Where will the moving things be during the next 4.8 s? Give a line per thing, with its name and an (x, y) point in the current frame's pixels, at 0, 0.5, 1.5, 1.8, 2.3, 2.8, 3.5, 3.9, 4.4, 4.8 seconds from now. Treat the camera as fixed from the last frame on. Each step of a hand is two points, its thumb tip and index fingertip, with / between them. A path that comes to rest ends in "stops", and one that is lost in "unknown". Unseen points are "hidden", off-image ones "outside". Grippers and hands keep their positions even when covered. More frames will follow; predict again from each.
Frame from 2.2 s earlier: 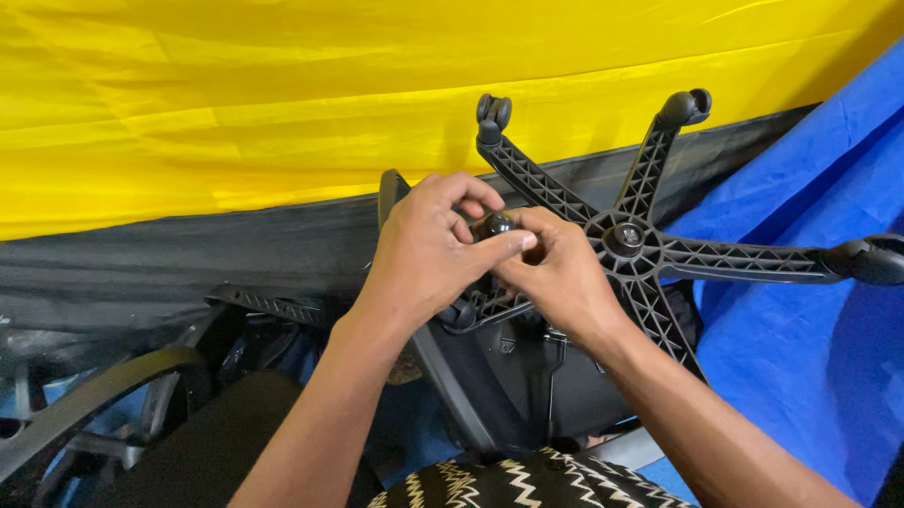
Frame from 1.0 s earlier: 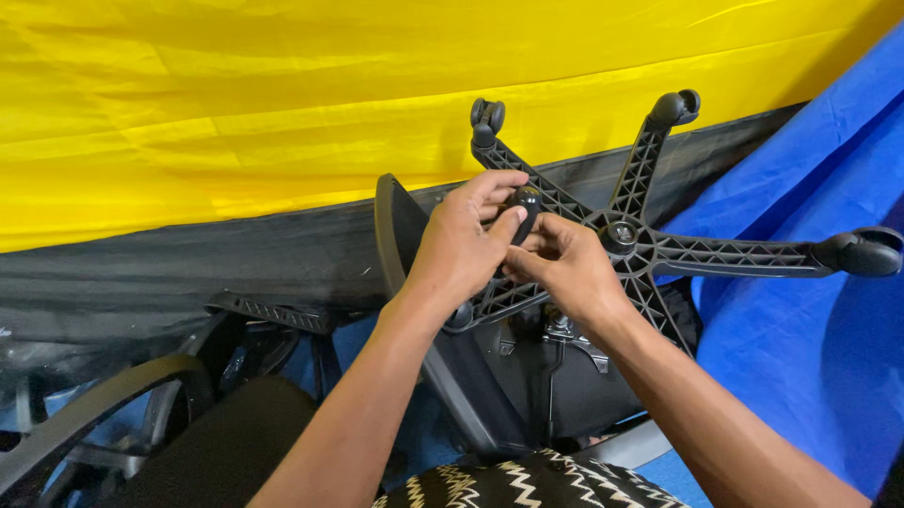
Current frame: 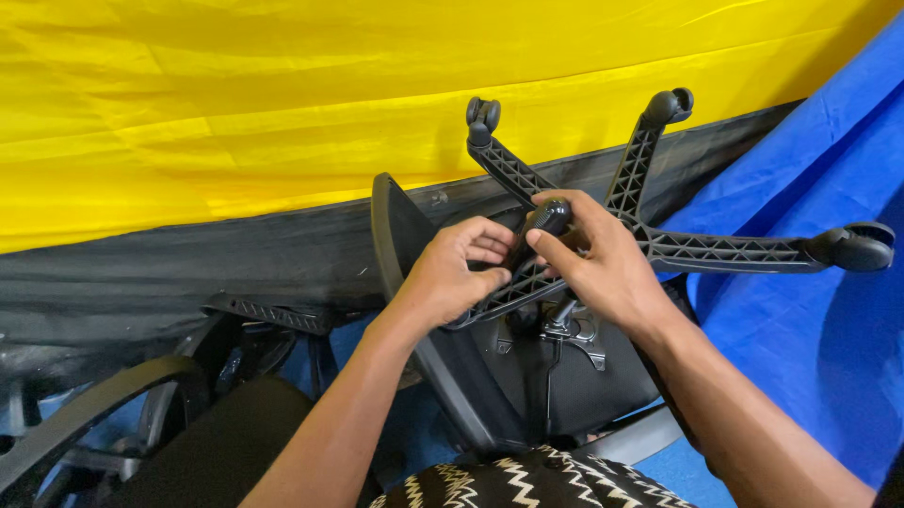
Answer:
left hand: (512, 276)/(515, 243) (533, 262)/(527, 234) (542, 280)/(528, 243) (540, 258)/(542, 246) (542, 268)/(541, 234) (526, 242)/(538, 239) (536, 275)/(525, 239) (524, 265)/(523, 236) (526, 252)/(532, 237) (533, 253)/(542, 237)
right hand: (533, 237)/(534, 198) (535, 223)/(563, 216) (552, 225)/(573, 226) (549, 233)/(545, 214) (541, 224)/(553, 212) (535, 228)/(541, 219) (527, 222)/(553, 221) (538, 241)/(530, 218) (542, 233)/(541, 213) (552, 243)/(544, 208)

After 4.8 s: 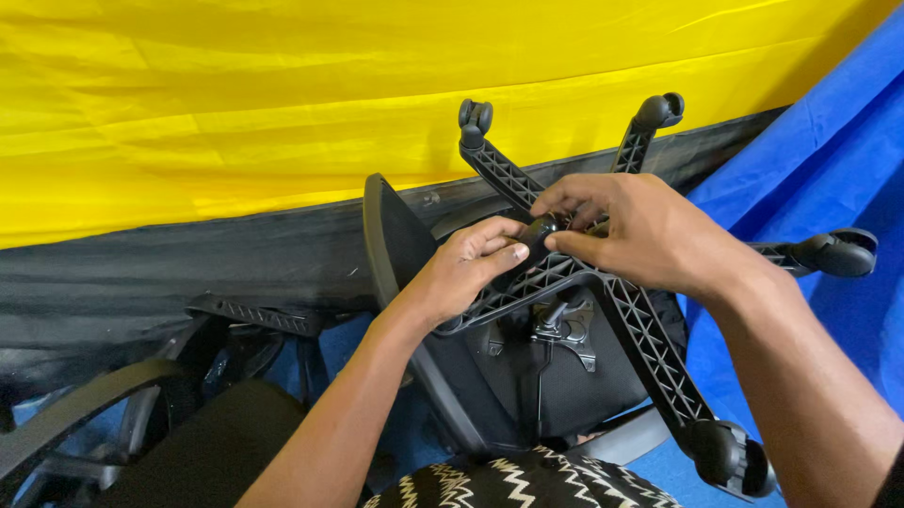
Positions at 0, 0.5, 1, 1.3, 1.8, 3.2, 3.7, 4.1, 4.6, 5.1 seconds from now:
left hand: (527, 254)/(535, 238) (528, 264)/(528, 238) (527, 263)/(515, 230) (526, 274)/(517, 227) (526, 259)/(526, 234) (519, 264)/(513, 235) (522, 270)/(514, 239) (526, 275)/(517, 241) stops
right hand: (547, 244)/(539, 210) (525, 240)/(534, 202) (534, 234)/(558, 215) (540, 231)/(546, 211) (534, 235)/(536, 209) (548, 242)/(535, 189) (540, 236)/(560, 223) (541, 229)/(558, 217) (539, 237)/(556, 225) (539, 225)/(568, 226)

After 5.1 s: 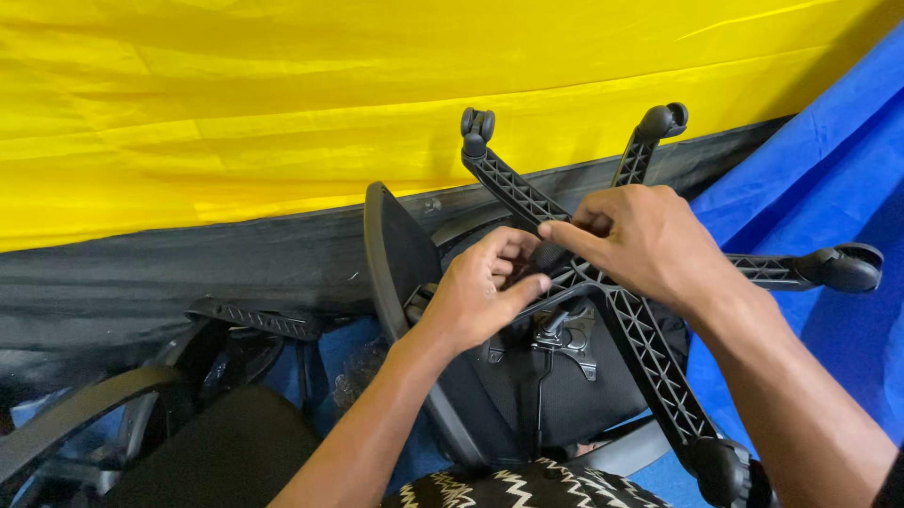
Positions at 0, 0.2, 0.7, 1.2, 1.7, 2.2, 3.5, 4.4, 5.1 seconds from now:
black-handled screwdriver: (548, 251) (536, 245) (539, 250) (534, 254) (528, 252) stops
left hand: (542, 286)/(534, 251) (527, 275)/(529, 251) (536, 279)/(521, 250) (537, 295)/(530, 261) (540, 287)/(522, 254) (518, 277)/(531, 264) (516, 288)/(507, 261) (515, 281)/(510, 227) (518, 288)/(514, 265)
right hand: (554, 235)/(583, 236) (546, 249)/(554, 214) (550, 235)/(572, 224) (538, 231)/(574, 238) (542, 238)/(549, 221) (545, 262)/(523, 224) (519, 223)/(563, 251) (512, 242)/(511, 220) (516, 243)/(545, 246)

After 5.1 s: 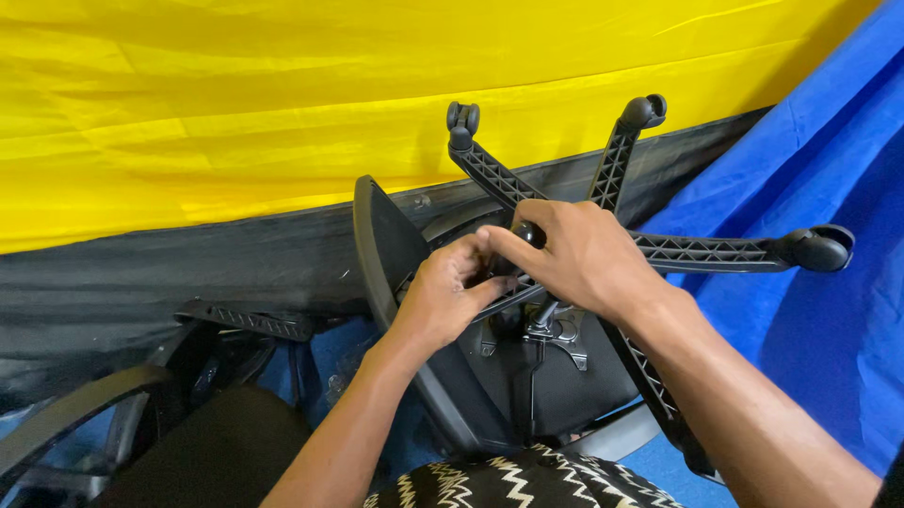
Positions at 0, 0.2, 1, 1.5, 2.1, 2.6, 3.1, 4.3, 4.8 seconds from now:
right hand: (505, 241)/(533, 244) (508, 254)/(494, 218) (498, 238)/(528, 240) (510, 244)/(554, 245) (507, 238)/(546, 237) (515, 249)/(544, 240) (528, 256)/(517, 240) (516, 250)/(528, 237) (515, 247)/(522, 231)

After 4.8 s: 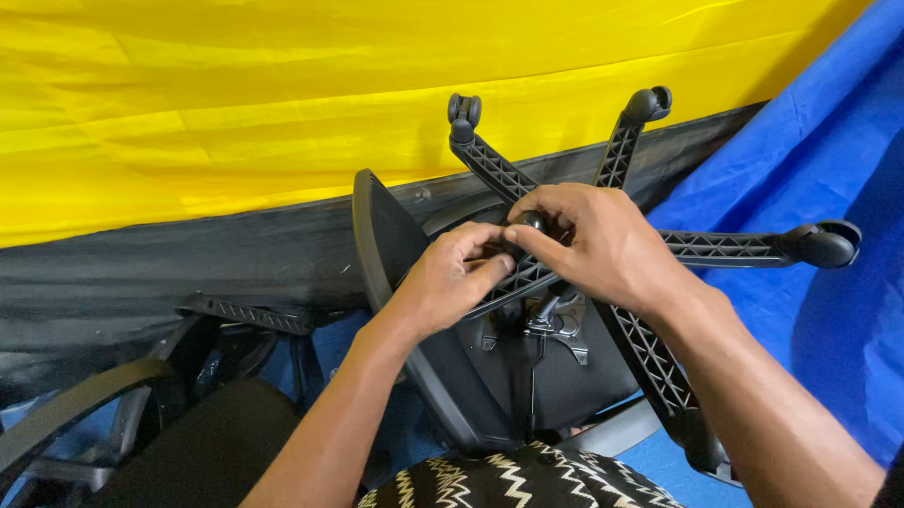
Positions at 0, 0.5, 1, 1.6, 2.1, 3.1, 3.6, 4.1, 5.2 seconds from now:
black-handled screwdriver: (518, 237) (514, 243) (517, 246) (519, 240) (512, 242) (514, 241) (508, 238) (502, 240) (501, 227)
left hand: (508, 267)/(513, 243) (504, 263)/(508, 247) (511, 267)/(514, 254) (503, 262)/(510, 254) (509, 266)/(514, 251) (504, 266)/(504, 253) (503, 277)/(499, 256) (504, 277)/(498, 251) (495, 264)/(486, 236)
right hand: (515, 235)/(521, 220) (520, 250)/(509, 224) (526, 245)/(509, 234) (512, 244)/(533, 232) (518, 240)/(514, 221) (512, 247)/(498, 205) (490, 241)/(514, 229) (486, 225)/(510, 229) (487, 249)/(493, 215)

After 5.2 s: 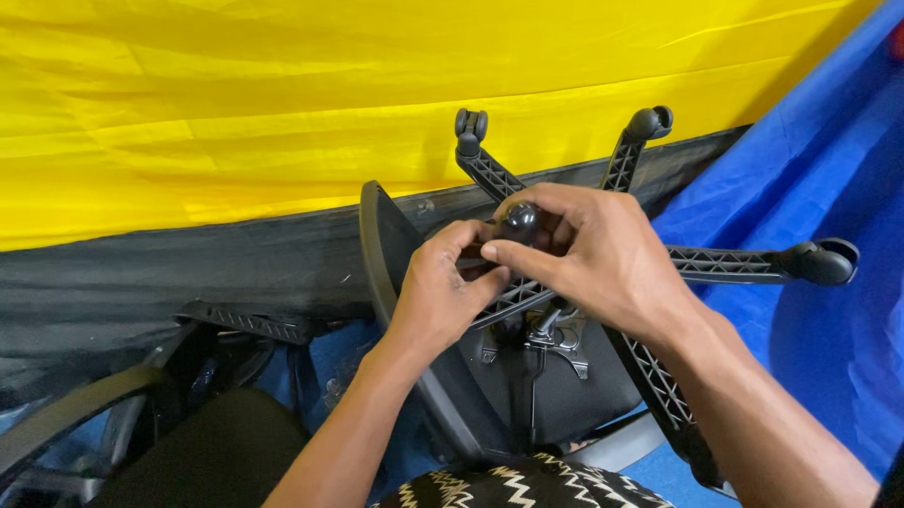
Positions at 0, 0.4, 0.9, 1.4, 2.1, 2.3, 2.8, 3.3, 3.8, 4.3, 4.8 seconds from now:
black-handled screwdriver: (511, 234) (562, 269) (633, 267) (707, 211) (659, 148) (642, 155) (640, 161) (629, 167) (618, 161) (598, 171) (626, 173)
left hand: (503, 271)/(494, 243) (543, 293)/(548, 276) (609, 306)/(604, 285) (682, 244)/(680, 224) (644, 175)/(641, 161) (632, 182)/(620, 169) (635, 187)/(616, 172) (618, 196)/(601, 180) (612, 182)/(591, 174) (583, 187)/(568, 186) (611, 191)/(595, 176)
right hand: (499, 255)/(505, 222) (557, 294)/(557, 249) (643, 287)/(645, 251) (727, 223)/(721, 185) (682, 144)/(676, 122) (664, 153)/(656, 131) (661, 162)/(651, 134) (657, 158)/(644, 145) (647, 150)/(628, 138) (633, 163)/(617, 139) (638, 159)/(652, 147)

